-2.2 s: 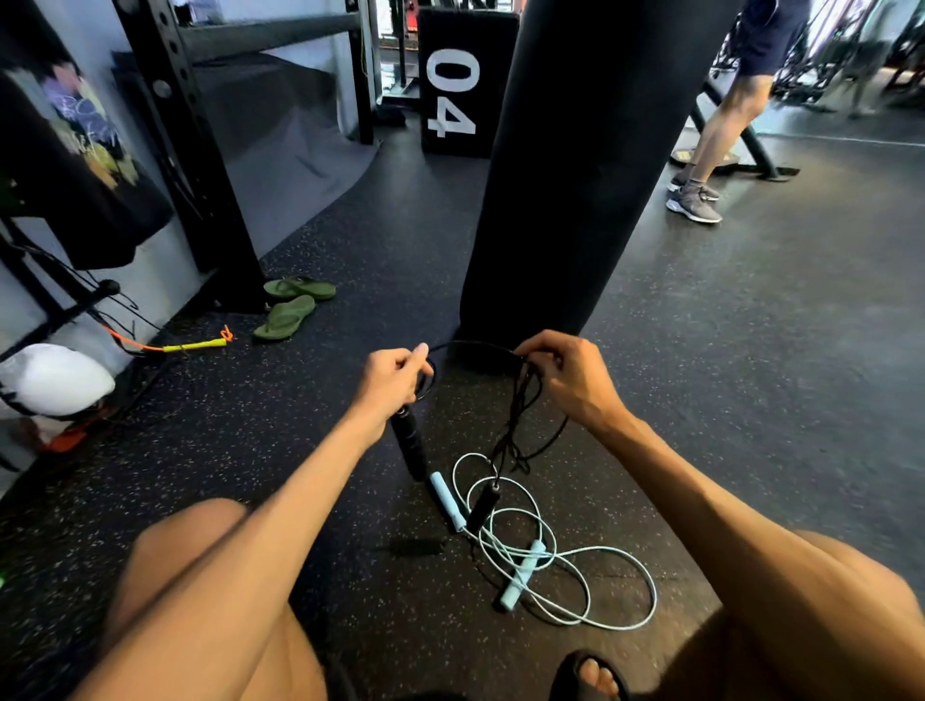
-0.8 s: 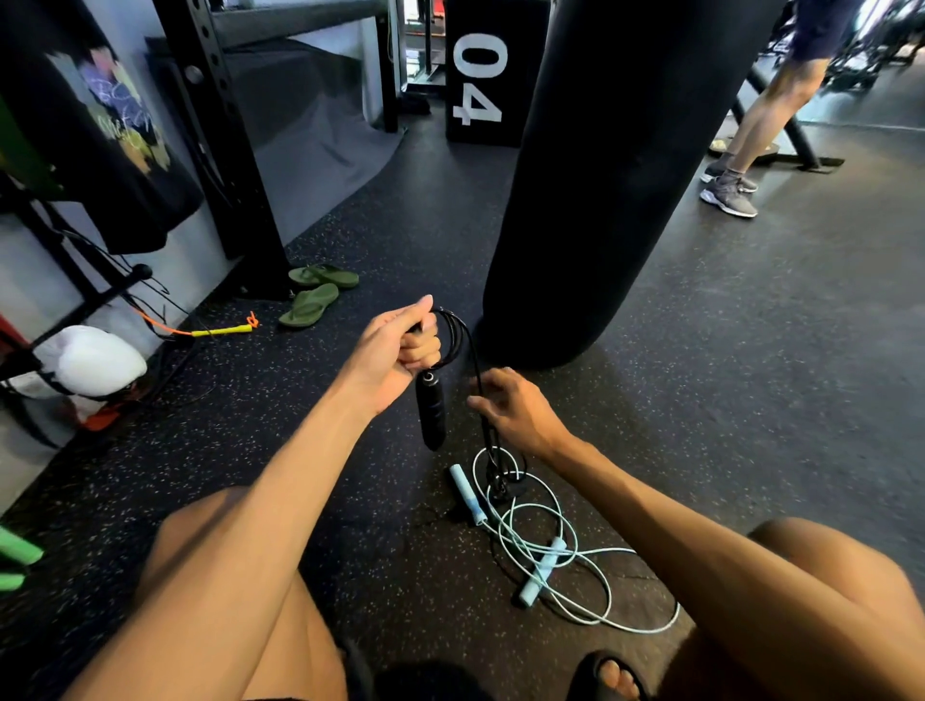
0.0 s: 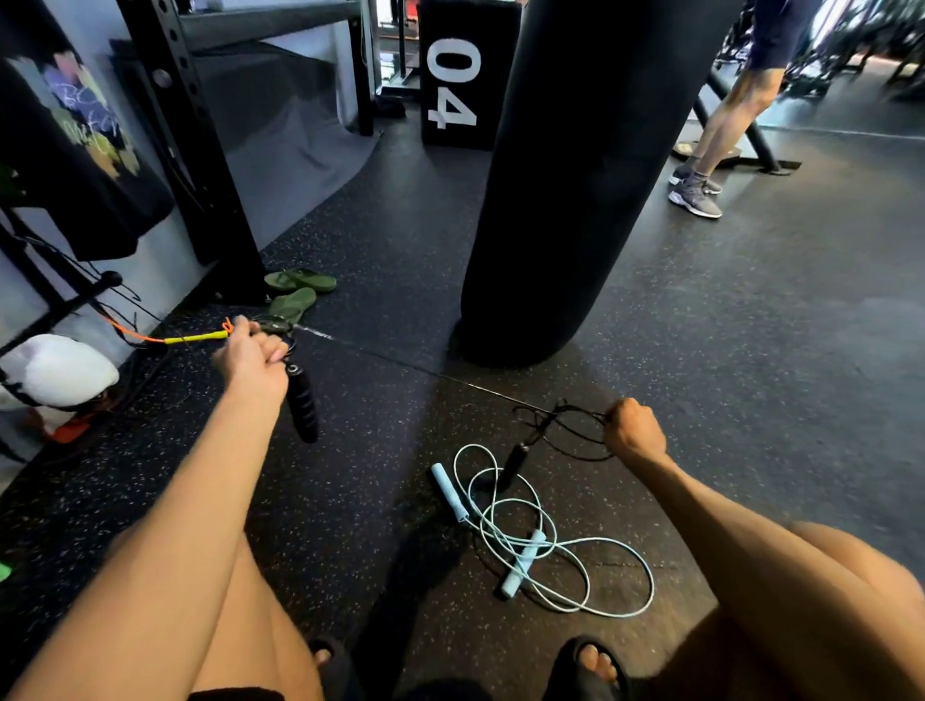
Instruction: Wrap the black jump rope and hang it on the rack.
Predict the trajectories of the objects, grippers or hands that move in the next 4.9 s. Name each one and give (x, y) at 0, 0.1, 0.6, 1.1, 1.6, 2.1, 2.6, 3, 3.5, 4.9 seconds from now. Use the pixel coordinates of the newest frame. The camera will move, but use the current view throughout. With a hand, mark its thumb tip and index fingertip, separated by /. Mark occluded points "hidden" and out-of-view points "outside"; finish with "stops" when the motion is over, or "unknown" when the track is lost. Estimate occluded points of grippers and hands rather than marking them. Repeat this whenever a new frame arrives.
black jump rope: (455, 387) (460, 392) (490, 388) (472, 362) (484, 408) (473, 408) (470, 412) (475, 404) (482, 405) (461, 411)
left hand: (246, 320)/(254, 332) (238, 325)/(245, 337) (178, 338)/(179, 345) (296, 308)/(304, 327) (391, 303)/(387, 328) (448, 327)/(440, 350) (398, 311)/(415, 311) (440, 335)/(447, 350) (472, 336)/(468, 363) (468, 323)/(453, 354)
right hand: (620, 429)/(616, 430) (634, 435)/(632, 437) (708, 422)/(692, 421) (594, 388)/(594, 396) (545, 400)/(551, 358) (500, 369)/(499, 389) (477, 420)/(486, 414) (478, 372)/(477, 378) (489, 338)/(509, 357) (475, 343)/(474, 361)

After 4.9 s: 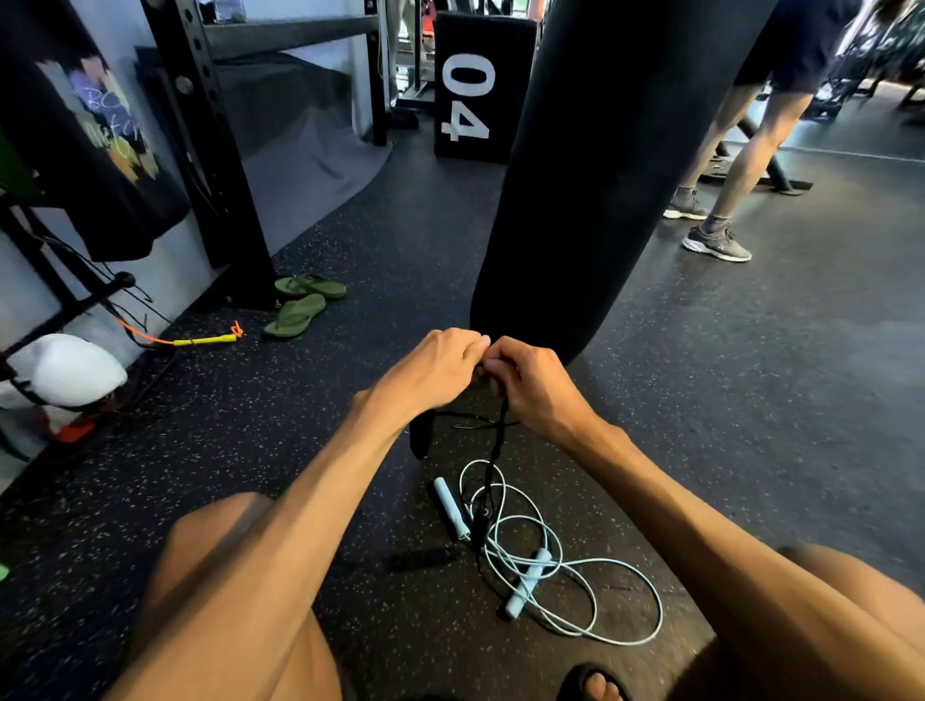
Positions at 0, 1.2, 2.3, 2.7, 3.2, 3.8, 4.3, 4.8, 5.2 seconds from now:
black jump rope: (474, 426) (440, 427) (493, 384) (495, 428) (526, 422) (527, 419) (511, 414) (483, 410) (479, 395)
left hand: (484, 337)/(467, 368) (459, 354)/(435, 360) (259, 329)/(268, 340) (320, 312)/(321, 333) (498, 438)/(472, 455) (520, 435)/(506, 440) (503, 386)/(484, 406) (484, 377)/(478, 386) (466, 353)/(459, 377)
right hand: (490, 357)/(489, 375) (445, 425)/(456, 431) (696, 407)/(687, 423) (646, 374)/(633, 378) (629, 320)/(609, 326) (620, 317)/(603, 325) (594, 374)/(601, 371) (498, 449)/(502, 436) (499, 432)/(507, 415)

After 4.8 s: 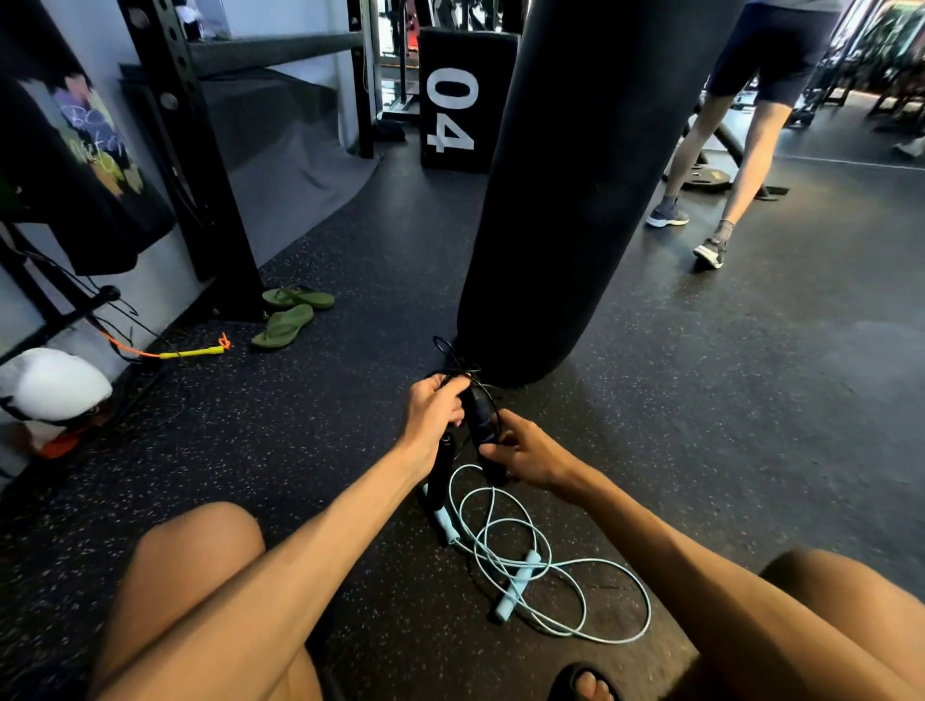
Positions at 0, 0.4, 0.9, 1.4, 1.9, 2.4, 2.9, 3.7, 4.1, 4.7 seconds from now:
black jump rope: (465, 412) (461, 397) (457, 397) (457, 393) (475, 425) (479, 431) (506, 405) (501, 410) (496, 450) (494, 453)
left hand: (466, 380)/(459, 389) (447, 356)/(441, 380) (448, 374)/(437, 382) (473, 375)/(463, 386) (490, 418)/(472, 424) (486, 411)/(478, 423) (440, 444)/(432, 450) (399, 382)/(402, 408) (508, 395)/(484, 427) (498, 408)/(497, 417)
right hand: (481, 450)/(485, 437) (481, 433)/(490, 416) (482, 432)/(493, 410) (488, 413)/(499, 392) (513, 368)/(515, 388) (507, 372)/(509, 388) (603, 341)/(585, 350) (615, 355)/(613, 363) (530, 387)/(538, 376) (516, 389)/(516, 378)

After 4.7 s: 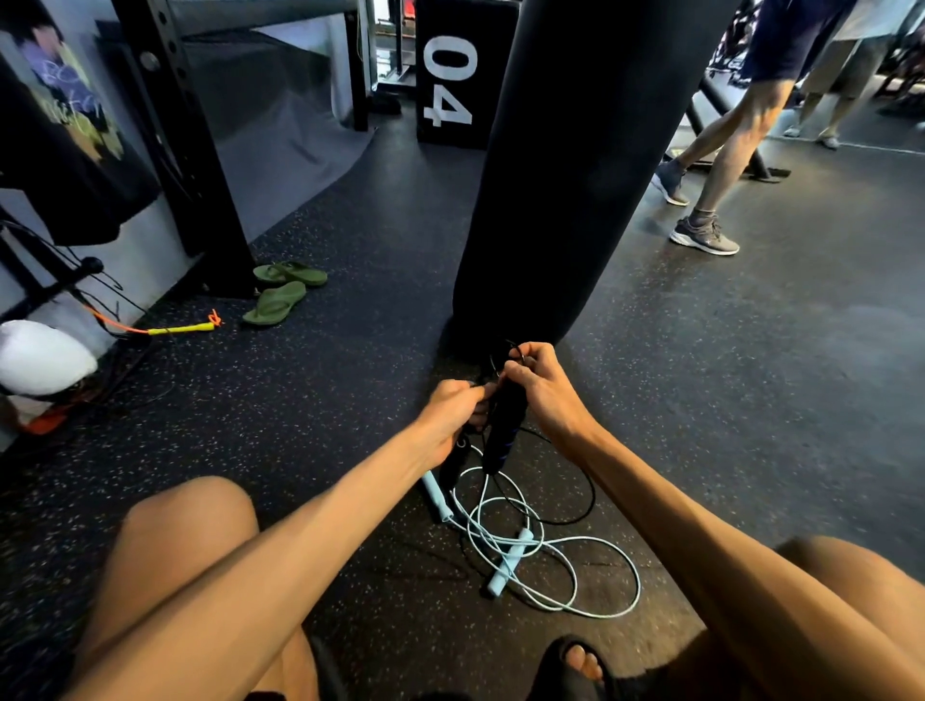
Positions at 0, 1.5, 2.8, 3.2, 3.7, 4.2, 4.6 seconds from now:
black jump rope: (488, 431) (453, 440) (420, 430) (424, 416) (430, 400) (480, 406) (462, 448)
left hand: (494, 386)/(493, 395) (278, 362)/(280, 377) (397, 300)/(387, 322) (381, 281)/(372, 302) (257, 320)/(253, 331) (219, 342)/(222, 348) (328, 326)/(333, 345)
right hand: (512, 367)/(513, 355) (687, 463)/(690, 475) (485, 500)/(473, 454) (421, 475)/(420, 461) (508, 423)/(519, 431) (668, 450)/(670, 459) (567, 424)/(566, 432)

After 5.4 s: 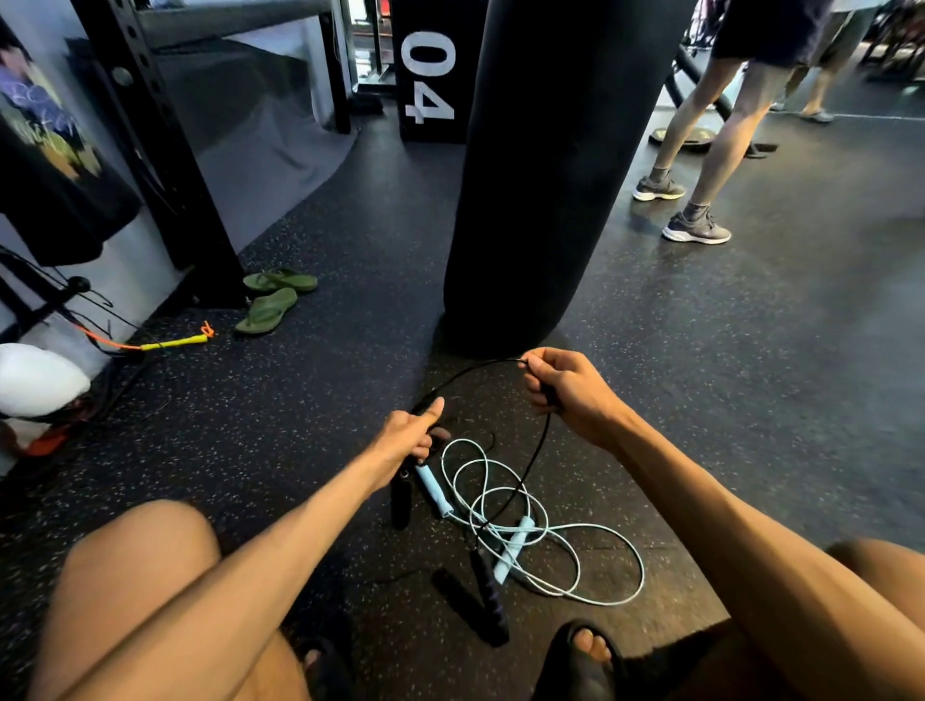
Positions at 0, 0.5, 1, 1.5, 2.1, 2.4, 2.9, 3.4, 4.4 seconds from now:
black jump rope: (470, 441) (461, 419) (469, 473) (498, 532) (490, 496) (474, 415) (471, 377) (476, 368) (457, 357)
left hand: (443, 399)/(446, 434) (391, 366)/(418, 378) (429, 421)/(430, 441) (470, 489)/(463, 511) (466, 454)/(469, 473) (446, 389)/(447, 414) (454, 379)/(460, 415) (454, 366)/(460, 397) (444, 360)/(465, 367)
right hand: (525, 359)/(521, 370) (526, 386)/(525, 399) (525, 493)/(515, 485) (542, 571)/(565, 559) (531, 527)/(563, 522) (546, 400)/(541, 414) (534, 358)/(527, 364) (534, 346)/(534, 352) (499, 325)/(519, 337)

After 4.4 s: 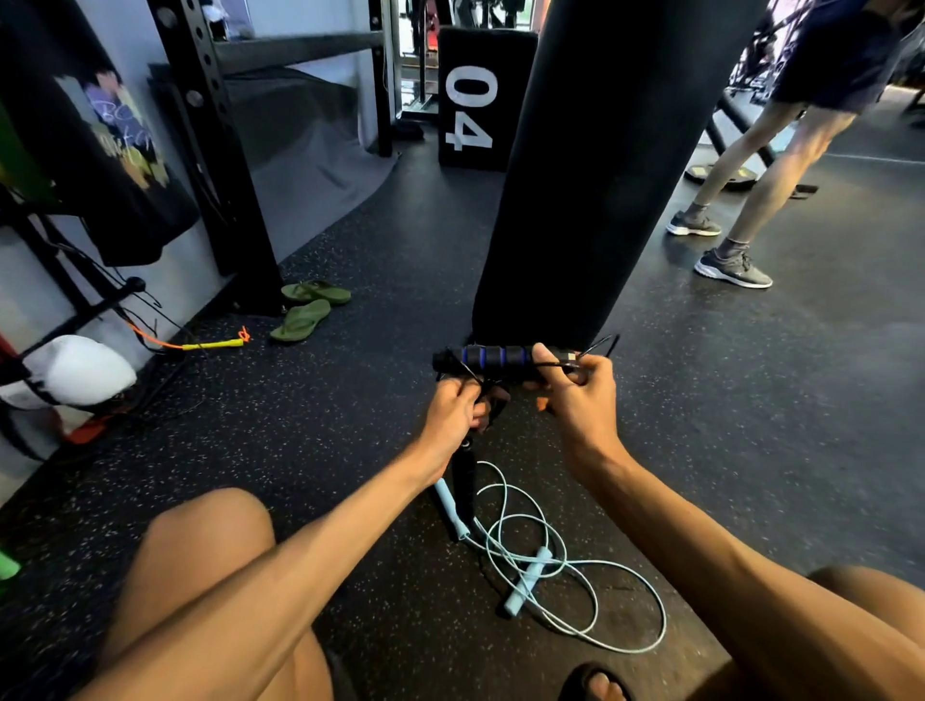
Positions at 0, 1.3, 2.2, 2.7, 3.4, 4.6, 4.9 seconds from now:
black jump rope: (491, 379) (445, 404) (495, 455) (467, 435) (466, 429) (496, 434) (498, 426)
left hand: (478, 381)/(499, 389) (441, 386)/(454, 391) (491, 434)/(492, 443) (400, 430)/(399, 450) (438, 400)/(442, 424) (482, 408)/(472, 420) (487, 420)/(478, 422)
right hand: (536, 350)/(554, 363) (557, 471)/(541, 399) (516, 375)/(529, 376) (693, 388)/(712, 374) (548, 454)/(562, 439) (503, 409)/(519, 408) (493, 408)/(508, 418)

